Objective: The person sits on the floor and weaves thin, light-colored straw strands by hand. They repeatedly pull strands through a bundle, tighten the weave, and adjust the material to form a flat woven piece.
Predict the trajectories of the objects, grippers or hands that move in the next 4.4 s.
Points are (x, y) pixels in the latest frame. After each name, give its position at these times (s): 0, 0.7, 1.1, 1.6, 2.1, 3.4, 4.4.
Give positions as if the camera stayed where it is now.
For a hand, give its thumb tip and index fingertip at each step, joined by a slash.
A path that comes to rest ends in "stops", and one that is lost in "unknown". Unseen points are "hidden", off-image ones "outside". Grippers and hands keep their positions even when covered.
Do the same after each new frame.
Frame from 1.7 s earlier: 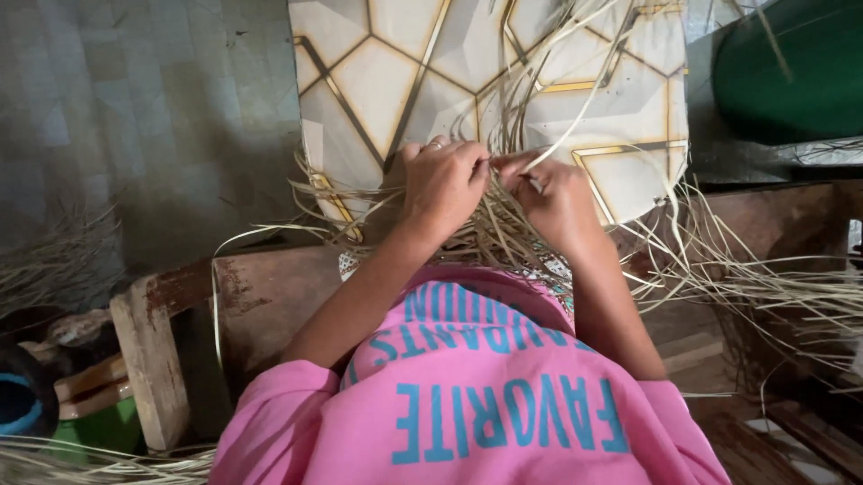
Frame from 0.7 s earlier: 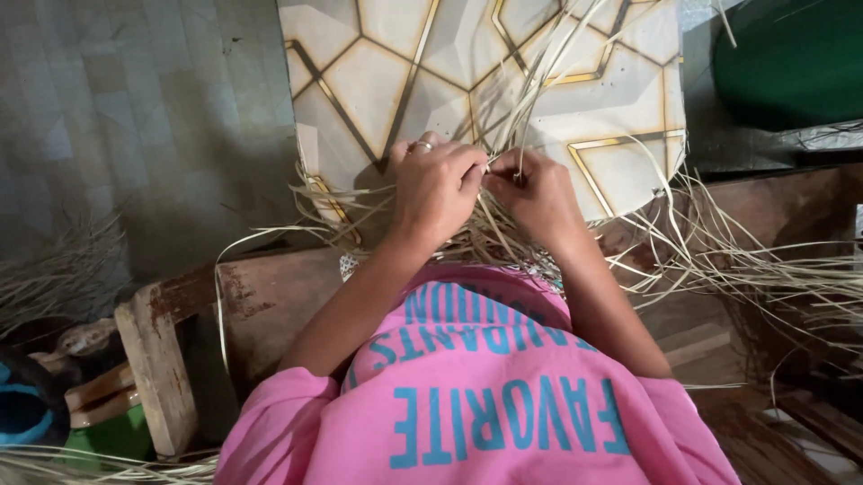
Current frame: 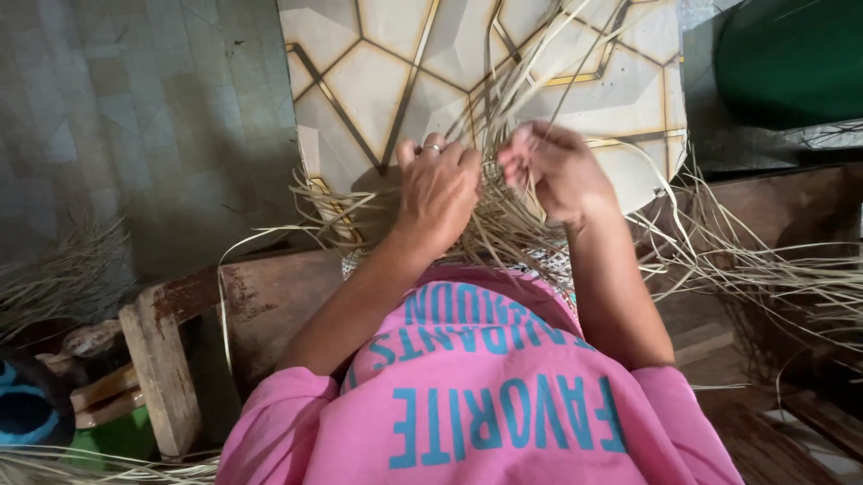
left hand: (475, 184)/(468, 173) (475, 167)/(476, 169) (481, 158)/(478, 156) (480, 161)/(475, 158) (478, 163)/(474, 162) (480, 158)/(474, 159) (482, 166)/(477, 168)
right hand: (522, 132)/(512, 151) (487, 157)/(484, 147) (494, 181)/(488, 180) (516, 156)/(517, 148) (483, 180)/(481, 178) (548, 157)/(553, 156) (487, 157)/(491, 147)

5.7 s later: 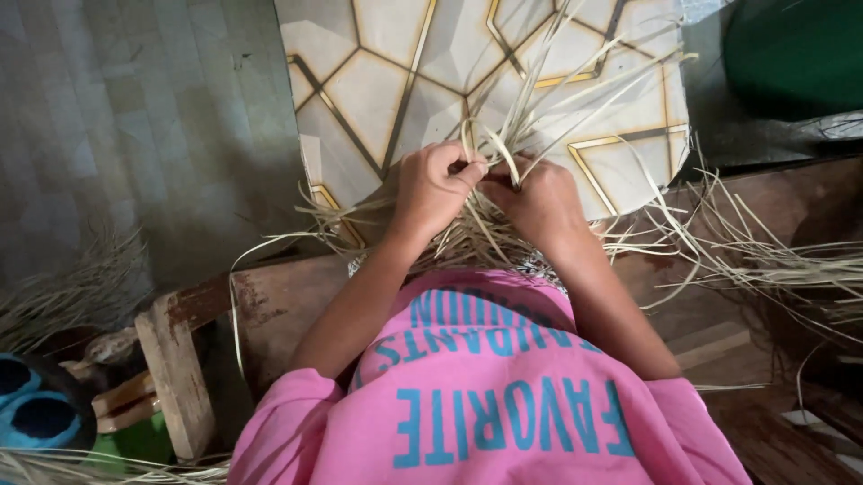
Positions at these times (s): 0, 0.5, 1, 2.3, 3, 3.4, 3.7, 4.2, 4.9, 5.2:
woven straw piece with loose strands: (483, 207) (496, 203) (494, 203) (491, 210) (500, 201) stops
right hand: (483, 187)/(488, 174) (512, 160)/(500, 156) (489, 157)/(489, 146) (498, 179)/(490, 183) (536, 163)/(544, 144) (538, 172)/(545, 153) (528, 159)/(540, 148) (504, 154)/(517, 144) (502, 188)/(500, 158) (507, 170)/(520, 161)

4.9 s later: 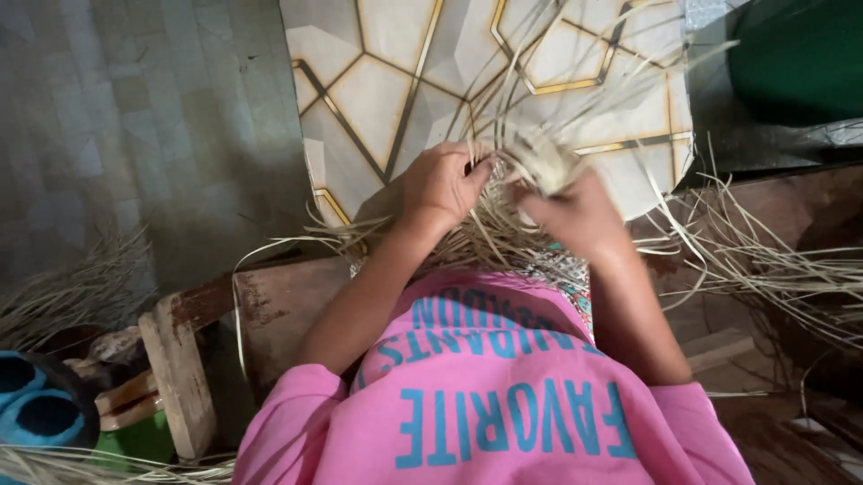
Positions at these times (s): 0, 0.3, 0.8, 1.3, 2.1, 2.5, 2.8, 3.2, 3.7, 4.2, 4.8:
left hand: (487, 164)/(483, 166) (489, 154)/(469, 172) (498, 166)/(485, 162) (505, 180)/(493, 161) (490, 176)/(488, 170) (497, 167)/(486, 159) (498, 164)/(494, 161) (498, 165)/(489, 166) (497, 183)/(496, 172) (522, 180)/(491, 180) (514, 176)/(498, 181)
right hand: (504, 194)/(502, 164) (509, 175)/(523, 166) (497, 176)/(502, 202) (511, 179)/(501, 210) (511, 172)/(510, 161) (512, 195)/(511, 175) (518, 207)/(514, 182) (506, 189)/(511, 179) (522, 178)/(514, 177) (520, 165)/(521, 160) (523, 211)/(523, 195)

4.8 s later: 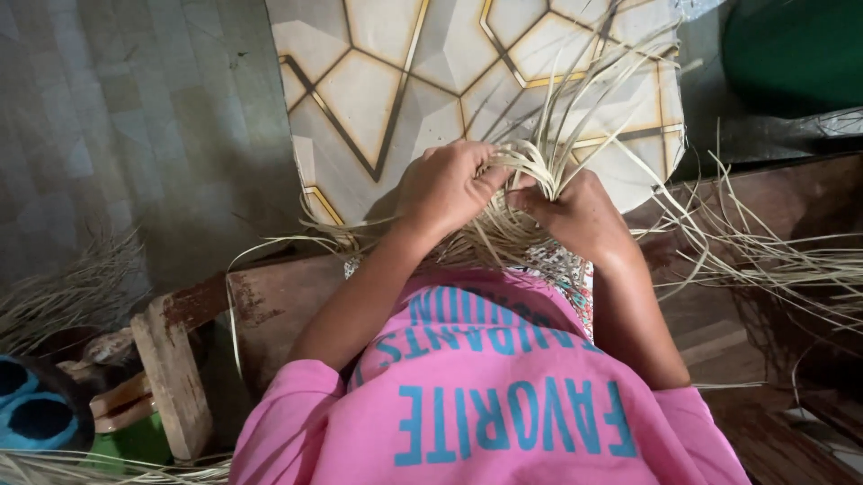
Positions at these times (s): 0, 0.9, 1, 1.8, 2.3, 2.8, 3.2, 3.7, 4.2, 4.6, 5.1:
left hand: (505, 171)/(489, 176) (507, 174)/(499, 168) (503, 172)/(502, 163) (499, 166)/(495, 161) (497, 162)/(493, 160) (503, 168)/(495, 156) (498, 159)/(490, 148) (508, 165)/(494, 154) (511, 165)/(495, 162) (509, 152)/(494, 178) (515, 163)/(503, 160)
right hand: (514, 205)/(514, 189) (519, 205)/(520, 192) (523, 201)/(520, 181) (562, 140)/(561, 121) (544, 157)/(562, 151) (532, 164)/(546, 160) (507, 178)/(519, 169) (534, 168)/(552, 156) (511, 138)/(520, 129) (523, 170)/(525, 161) (510, 179)/(528, 158)

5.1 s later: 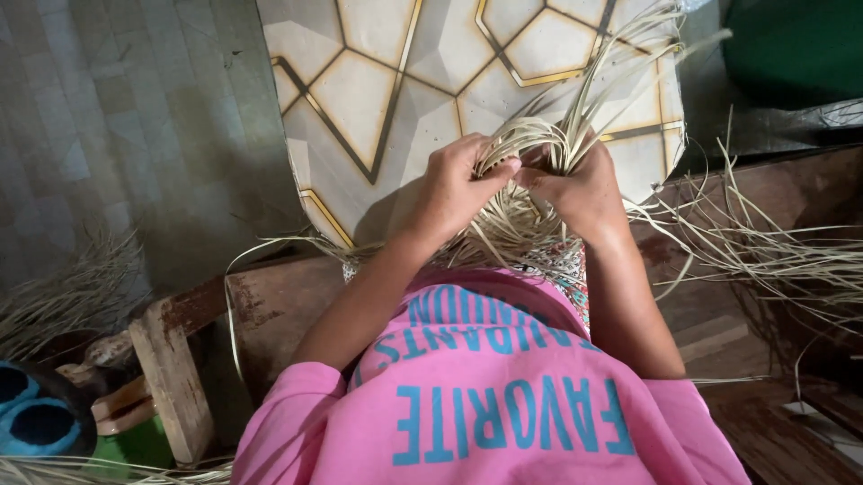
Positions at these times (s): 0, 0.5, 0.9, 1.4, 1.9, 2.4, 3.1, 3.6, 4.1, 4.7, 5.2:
woven straw piece with loose strands: (508, 206) (498, 208) (496, 209) (497, 208) (502, 205) (507, 203) (504, 202) (495, 201) (488, 202) (500, 191) (509, 190)
left hand: (513, 164)/(501, 160) (507, 154)/(492, 168) (512, 160)/(496, 170) (509, 158)/(497, 165) (509, 160)/(509, 156) (521, 150)/(498, 132) (508, 162)/(493, 158) (492, 157)/(476, 162) (485, 149)/(480, 144) (524, 132)/(519, 124) unknown
right hand: (508, 179)/(526, 158) (508, 180)/(515, 171) (506, 184)/(517, 173) (503, 169)/(515, 160) (515, 175)/(527, 163) (529, 181)/(537, 170) (501, 156)/(512, 138) (577, 178)/(588, 155) (738, 29)/(707, 4) (504, 143)/(509, 133) (523, 148)/(530, 145)

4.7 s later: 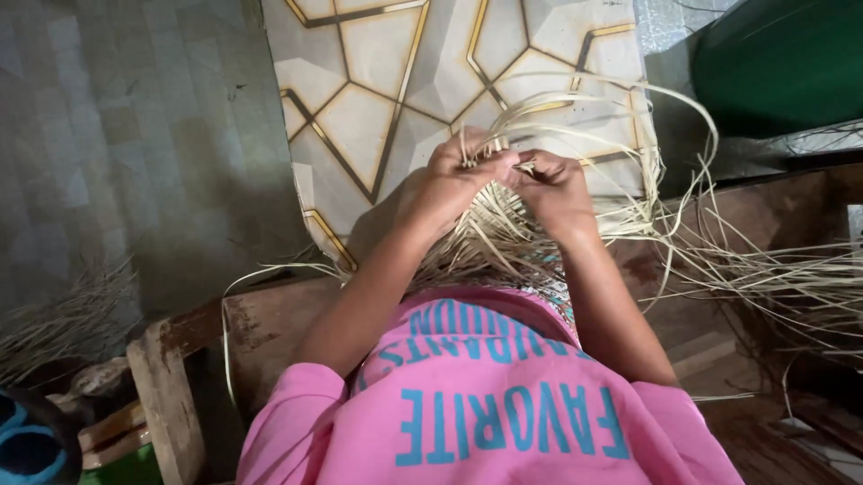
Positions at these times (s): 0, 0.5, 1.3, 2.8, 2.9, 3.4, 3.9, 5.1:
right hand: (496, 166)/(501, 157) (514, 171)/(520, 168) (522, 157)/(526, 145) (501, 164)/(500, 152) (497, 164)/(496, 153) (499, 171)/(493, 165) (512, 194)/(520, 183) (687, 50)/(692, 38)

